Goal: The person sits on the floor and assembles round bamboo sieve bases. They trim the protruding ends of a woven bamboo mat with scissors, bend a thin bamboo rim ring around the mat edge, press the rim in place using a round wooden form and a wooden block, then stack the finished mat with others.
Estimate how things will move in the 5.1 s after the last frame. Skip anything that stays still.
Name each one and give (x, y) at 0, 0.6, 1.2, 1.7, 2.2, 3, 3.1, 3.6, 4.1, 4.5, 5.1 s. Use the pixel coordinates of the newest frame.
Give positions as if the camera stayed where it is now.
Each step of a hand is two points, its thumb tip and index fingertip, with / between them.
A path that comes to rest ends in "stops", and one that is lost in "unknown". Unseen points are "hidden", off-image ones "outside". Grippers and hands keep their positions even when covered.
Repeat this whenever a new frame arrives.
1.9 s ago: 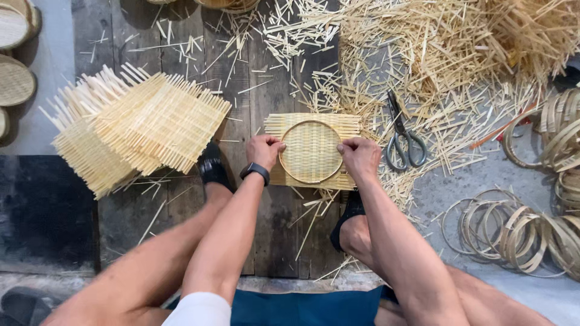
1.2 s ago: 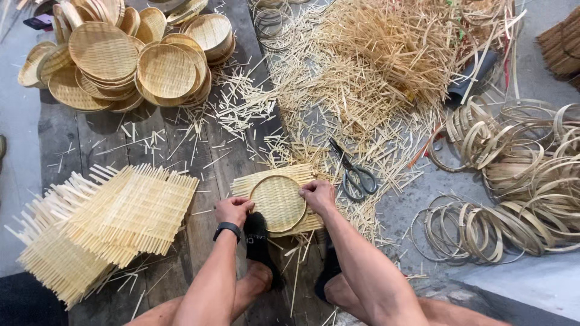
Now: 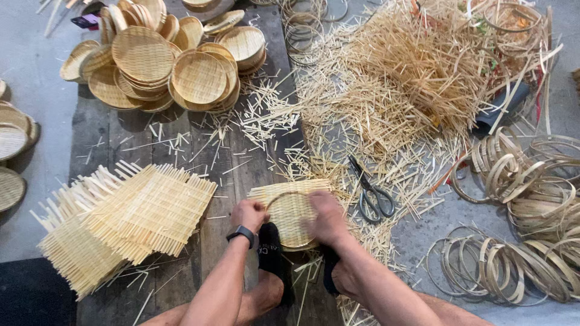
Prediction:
woven bamboo mat (trimmed into a round sieve base): (292, 214) (304, 213) (296, 224) (293, 205) (288, 217) (295, 211) (294, 212) (297, 216) (290, 214) stops
thin bamboo rim ring: (292, 219) (299, 220) (296, 223) (294, 205) (287, 217) (295, 210) (294, 211) (297, 216) (290, 214) stops
round wooden form with block handle: hidden hidden hidden (292, 197) (287, 215) (296, 210) (295, 211) (298, 215) (291, 213) stops
large dark metal scissors: (368, 189) (368, 189) (368, 189) (368, 189) (363, 190) (330, 208) (333, 208) (340, 206) (332, 207) (325, 204) (339, 208)
left hand: (269, 210)/(266, 207) (286, 193)/(287, 192) (287, 192)/(285, 198) (293, 226)/(294, 216) (308, 229)/(277, 197) (306, 224)/(286, 195) (303, 225)/(287, 194) (298, 232)/(299, 198) (305, 221)/(288, 197) (307, 225)/(294, 198) (301, 232)/(295, 203)
right hand: (305, 220)/(307, 199) (287, 248)/(285, 217) (296, 191)/(300, 202) (386, 201)/(390, 198) (365, 215)/(375, 199) (339, 216)/(352, 211) (343, 214)/(354, 210) (345, 211)/(355, 202) (340, 216)/(351, 205) (333, 214)/(346, 202) (340, 212)/(352, 204)

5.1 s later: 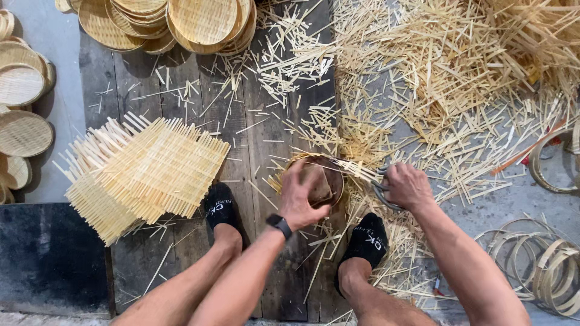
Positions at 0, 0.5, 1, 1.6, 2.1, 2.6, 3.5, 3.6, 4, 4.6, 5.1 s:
thin bamboo rim ring: (313, 183) (315, 182) (315, 184) (314, 184) (314, 186) (310, 184) (325, 198) (325, 199) (325, 196) (325, 192) (322, 191)
round wooden form with block handle: (314, 183) (316, 184) (317, 185) (316, 186) (316, 188) (310, 186) (326, 201) (326, 201) (326, 201) (325, 191) (324, 191)
large dark metal scissors: (373, 177) (371, 177) (359, 174) (365, 178) (363, 177) (413, 204) (405, 154) stops
left hand: (324, 205)/(320, 172) (328, 200)/(325, 170) (316, 206)/(333, 179) (325, 206)/(328, 178) (319, 211)/(330, 188) (328, 196)/(306, 170) (328, 171)/(323, 165) (329, 171)/(323, 166) (301, 167)/(297, 166) (300, 191)/(301, 188) (307, 202)/(308, 198)
right hand: (375, 182)/(391, 173) (373, 184)/(388, 169) (367, 185)/(382, 169) (378, 182)/(386, 175) (377, 183)/(388, 180) (401, 213)/(413, 211) (350, 194)/(354, 190) (347, 191)/(349, 191) (347, 198)/(346, 198) (348, 205)/(343, 206) (343, 205)/(340, 205)

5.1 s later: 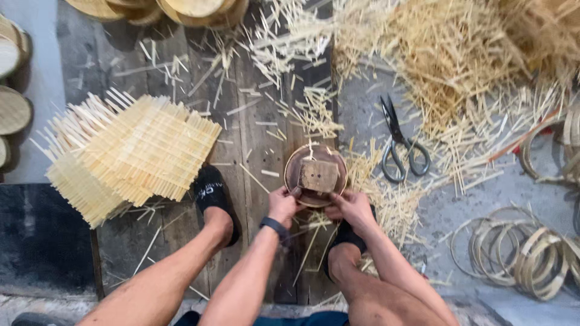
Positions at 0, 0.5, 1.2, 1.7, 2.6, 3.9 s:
woven bamboo mat (trimmed into a round sieve base): hidden (320, 165) (221, 14) outside stops
thin bamboo rim ring: (315, 176) (320, 165) (221, 14) outside stops
round wooden form with block handle: (317, 176) (328, 175) (351, 176) (314, 172) hidden hidden
square woven bamboo mat: (165, 149) (165, 149) (165, 149) (165, 149) (294, 160) (283, 180)
left hand: (299, 187)/(301, 184) (311, 162)/(313, 152) (209, 64)/(231, 75) (298, 158)/(294, 154) (292, 193)/(303, 176) (260, 188)/(234, 169)
right hand: (335, 190)/(333, 191) (326, 178)/(337, 166) (367, 174)/(358, 161) (346, 160)/(334, 164) (358, 162)/(342, 162) (482, 260)/(537, 279)

